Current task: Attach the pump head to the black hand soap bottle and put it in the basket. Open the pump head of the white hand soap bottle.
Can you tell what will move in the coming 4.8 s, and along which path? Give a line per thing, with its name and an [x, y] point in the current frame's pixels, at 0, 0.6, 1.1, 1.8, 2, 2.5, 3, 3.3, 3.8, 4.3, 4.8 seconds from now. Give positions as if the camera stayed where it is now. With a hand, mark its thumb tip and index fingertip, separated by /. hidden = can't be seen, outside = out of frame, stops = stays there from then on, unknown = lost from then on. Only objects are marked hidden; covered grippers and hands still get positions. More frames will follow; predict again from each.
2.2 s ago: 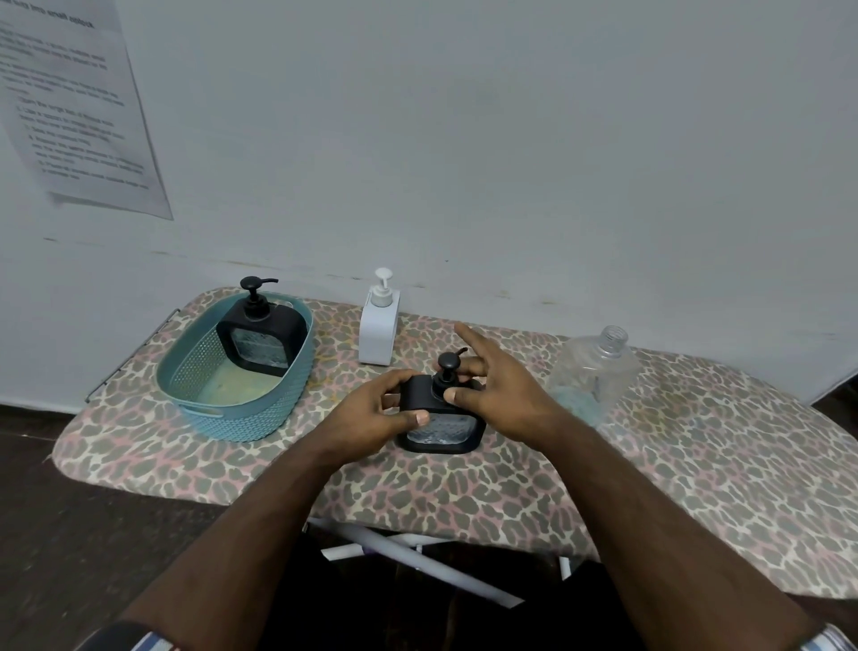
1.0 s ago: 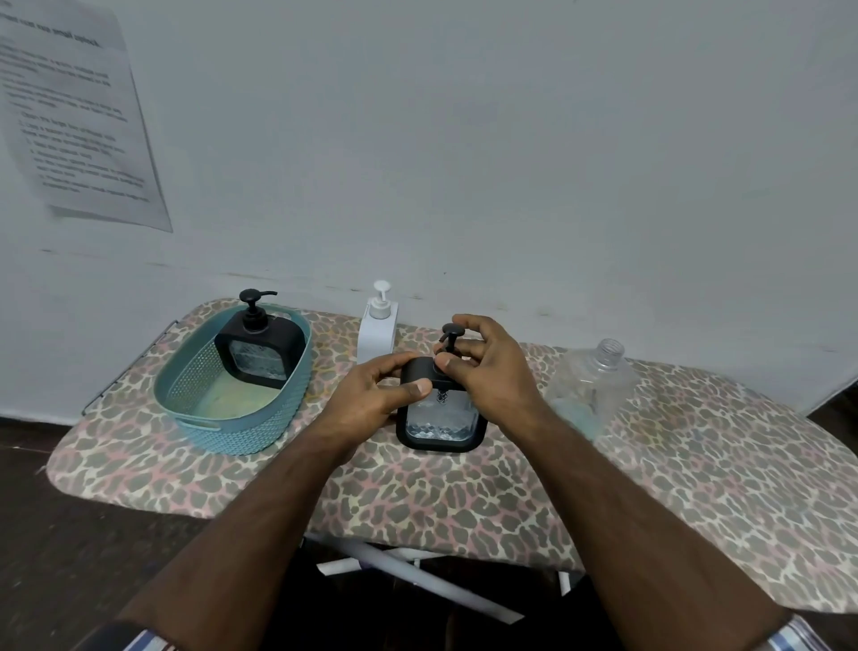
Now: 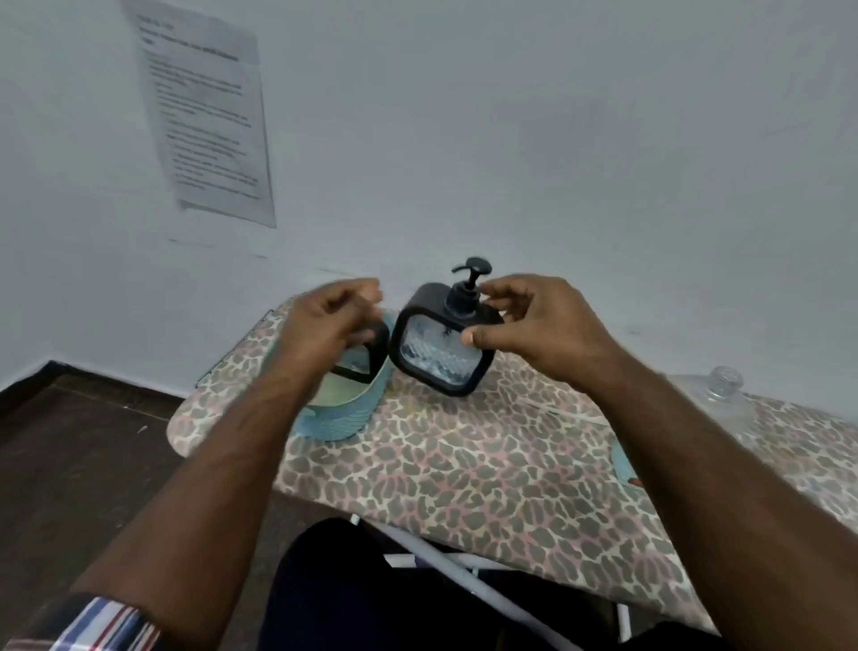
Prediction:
black pump soap bottle: [444, 342] [336, 343] [329, 360] [336, 361] [337, 362] [345, 365] stops
white soap bottle: [462, 334] [462, 334] [462, 334] [462, 334] [462, 334] [456, 343] [481, 345] [510, 404] [523, 453] [510, 427] [506, 420]
white pump head: [467, 305] [467, 305] [467, 305] [467, 305] [467, 305] [467, 304] [488, 305] [514, 363] [530, 399] [535, 390] [522, 378]
left hand: [373, 294]/[379, 284] [301, 320]/[316, 311] [297, 350]/[305, 335] [323, 343]/[321, 325] [324, 342]/[322, 325] [343, 343]/[338, 348] [448, 385]/[430, 336] [530, 435]/[471, 343] [520, 487]/[509, 384] [512, 461]/[503, 389] [486, 432]/[486, 390]
right hand: [461, 337]/[477, 288] [342, 339]/[363, 300] [334, 362]/[349, 328] [333, 311]/[328, 320] [341, 325]/[320, 313] [464, 326]/[492, 311] [473, 349]/[497, 325] [496, 409]/[518, 383] [510, 417]/[524, 390] [517, 402]/[536, 383] [510, 394]/[531, 342]

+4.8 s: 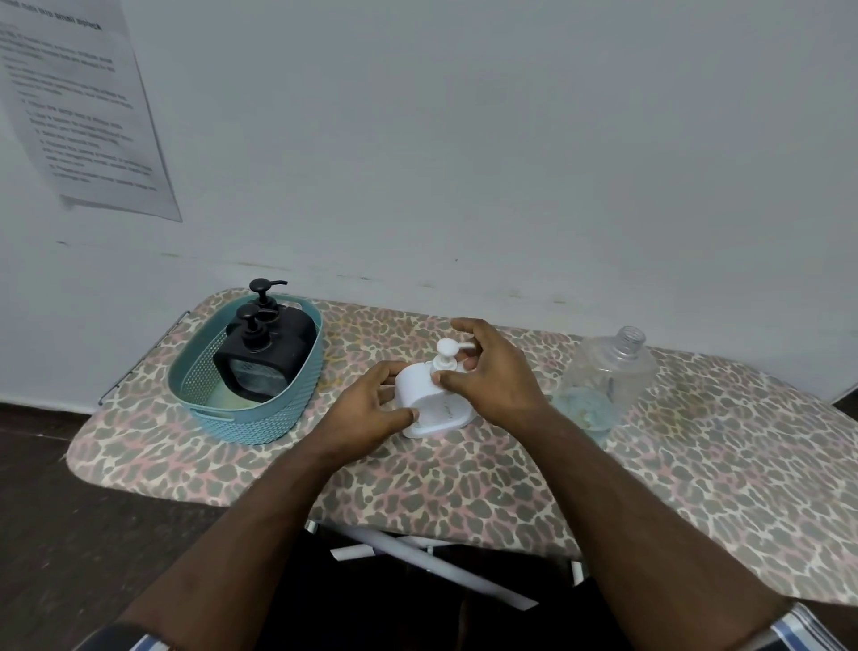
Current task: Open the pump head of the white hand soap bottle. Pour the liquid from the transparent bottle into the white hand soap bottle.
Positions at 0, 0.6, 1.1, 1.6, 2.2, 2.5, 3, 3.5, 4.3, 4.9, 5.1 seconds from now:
white soap bottle: [433, 400] [433, 397] [432, 396] [439, 394] [440, 396] [428, 391] [435, 393] [463, 400] [515, 390] [487, 385] [484, 381]
white pump head: [446, 357] [445, 352] [446, 351] [488, 306] [543, 327] [496, 397] [488, 420] [499, 433] stops
transparent plastic bottle: [603, 384] [603, 384] [603, 384] [603, 384] [603, 384] [603, 384] [603, 384] [603, 384] [598, 379] [577, 327] [582, 320]
left hand: [416, 414]/[414, 373] [425, 402]/[418, 367] [423, 404]/[417, 367] [423, 406]/[415, 367] [424, 406]/[417, 369] [415, 398]/[404, 367] [422, 403]/[412, 368] [443, 399]/[434, 365] [484, 379]/[473, 336] [457, 371]/[452, 331] [448, 365]/[447, 328]
right hand: [435, 374]/[453, 320] [436, 365]/[451, 311] [425, 367]/[450, 303] [476, 322]/[492, 255] [525, 340]/[541, 314] [493, 415]/[503, 411] [482, 431]/[497, 429] [562, 424]/[609, 433] [561, 383]/[636, 342] [546, 360]/[577, 270] [550, 358]/[567, 265]

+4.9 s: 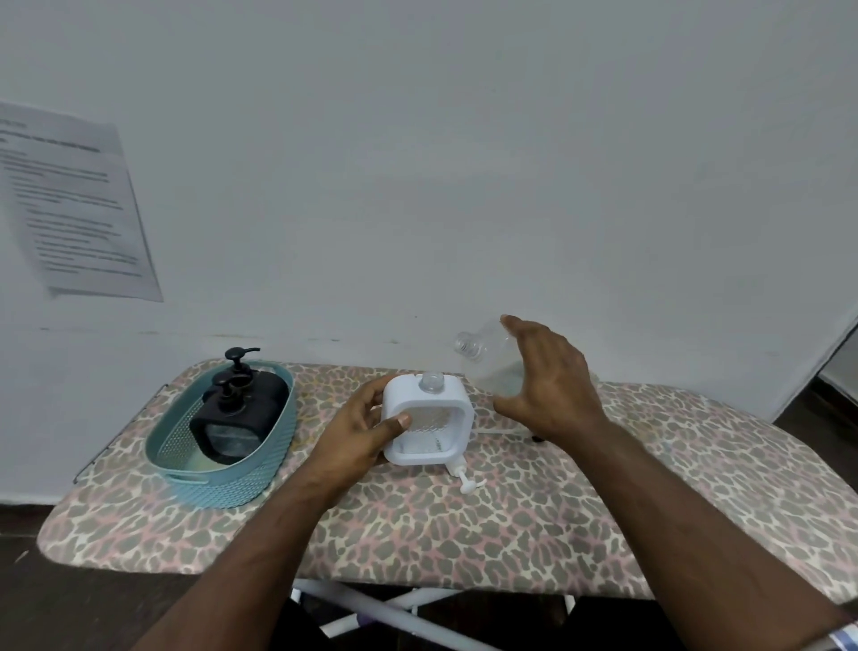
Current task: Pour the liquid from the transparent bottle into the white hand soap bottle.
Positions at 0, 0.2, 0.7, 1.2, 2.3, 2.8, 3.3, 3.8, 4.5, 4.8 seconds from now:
transparent plastic bottle: [513, 366] [516, 360] [519, 348] [518, 344] [517, 342] [515, 340] [514, 339] [516, 336] stops
right hand: [491, 398]/[507, 319] [495, 396]/[497, 315] [499, 389]/[495, 309] [499, 390]/[486, 309] [508, 387]/[482, 310] [511, 385]/[481, 310] [514, 384]/[482, 311] [517, 379]/[483, 307] [522, 373]/[483, 304] [522, 374]/[482, 305]

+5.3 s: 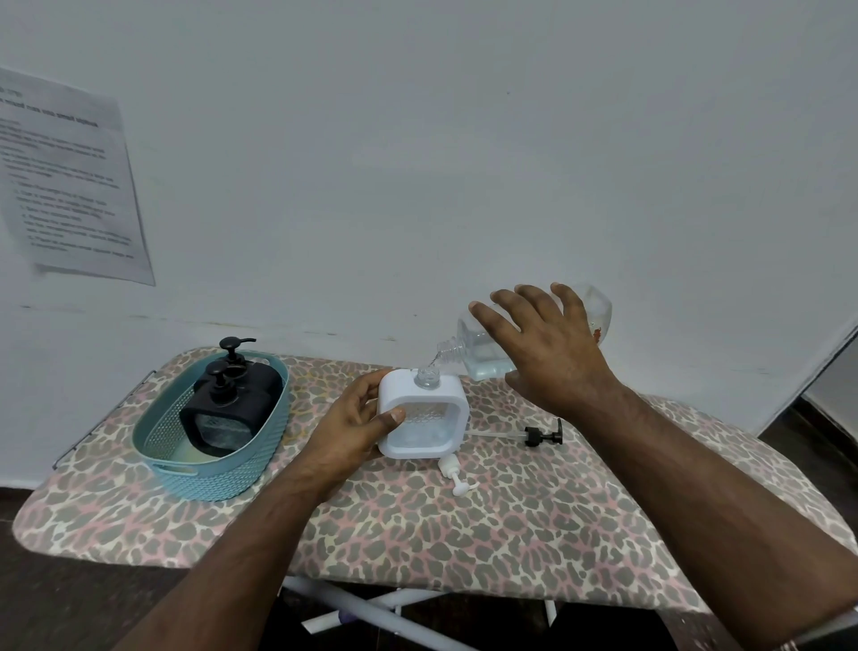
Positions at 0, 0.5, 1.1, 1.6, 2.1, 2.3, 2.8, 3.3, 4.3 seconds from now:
right hand: [524, 374]/[487, 306] [523, 373]/[485, 307] [525, 365]/[482, 308] [525, 361]/[483, 307] [524, 359]/[481, 307] [525, 357]/[481, 306] [525, 354]/[480, 303] [523, 355]/[478, 306] [521, 346]/[472, 307]

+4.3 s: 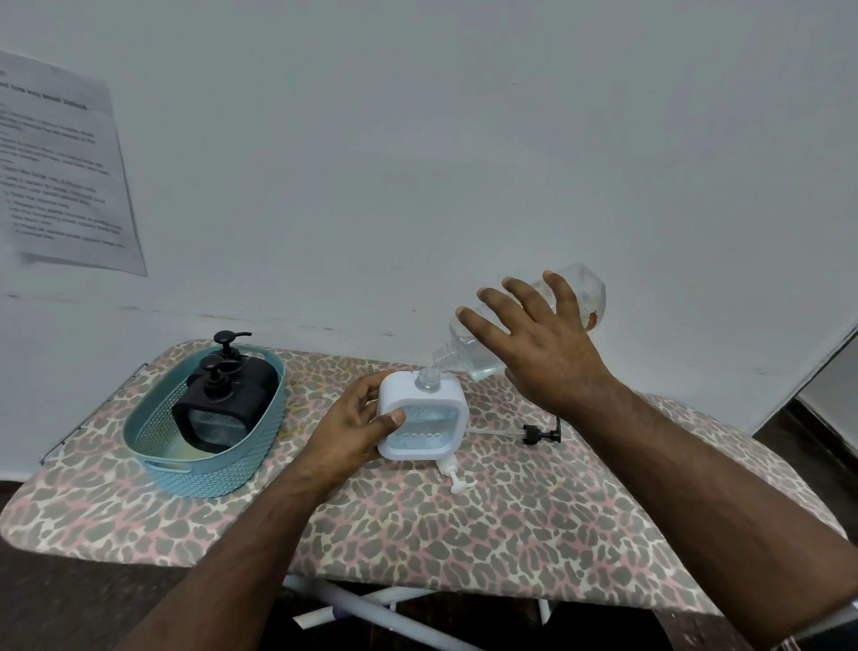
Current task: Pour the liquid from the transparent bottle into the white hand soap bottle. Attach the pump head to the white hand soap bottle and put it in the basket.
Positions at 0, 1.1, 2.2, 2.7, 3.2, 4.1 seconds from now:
white soap bottle: [424, 416] [423, 417] [423, 417] [422, 418] [393, 443] [392, 458]
transparent plastic bottle: [520, 323] [516, 319] [515, 334] [503, 360] [514, 418] [513, 415]
left hand: [403, 409]/[399, 375] [402, 409]/[397, 375] [402, 412]/[398, 379] [401, 415]/[396, 379] [371, 442]/[370, 410] [374, 468]/[370, 427]
right hand: [522, 345]/[474, 304] [518, 340]/[468, 304] [514, 360]/[470, 313] [490, 398]/[514, 317] [484, 431]/[539, 383] [462, 453]/[458, 442]

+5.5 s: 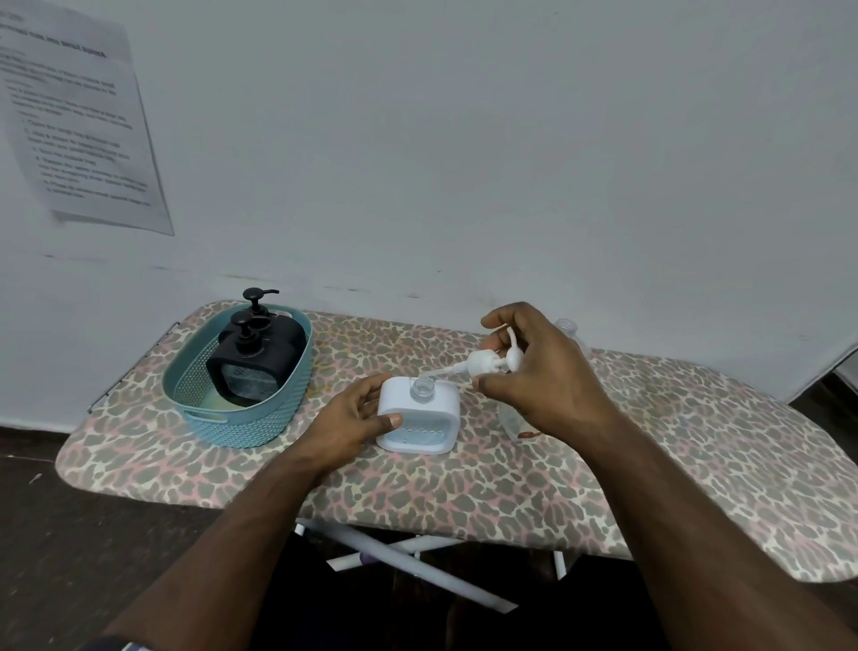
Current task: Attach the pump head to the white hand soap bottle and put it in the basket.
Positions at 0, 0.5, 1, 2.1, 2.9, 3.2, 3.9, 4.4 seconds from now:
white pump head: [487, 362] [433, 361] [425, 379] stops
right hand: [479, 382]/[484, 324] [435, 374]/[425, 318] [425, 390]/[409, 330] [412, 396]/[425, 316] [414, 396]/[425, 311] [416, 400]/[420, 316] [419, 393]/[427, 336] [436, 390]/[425, 349]

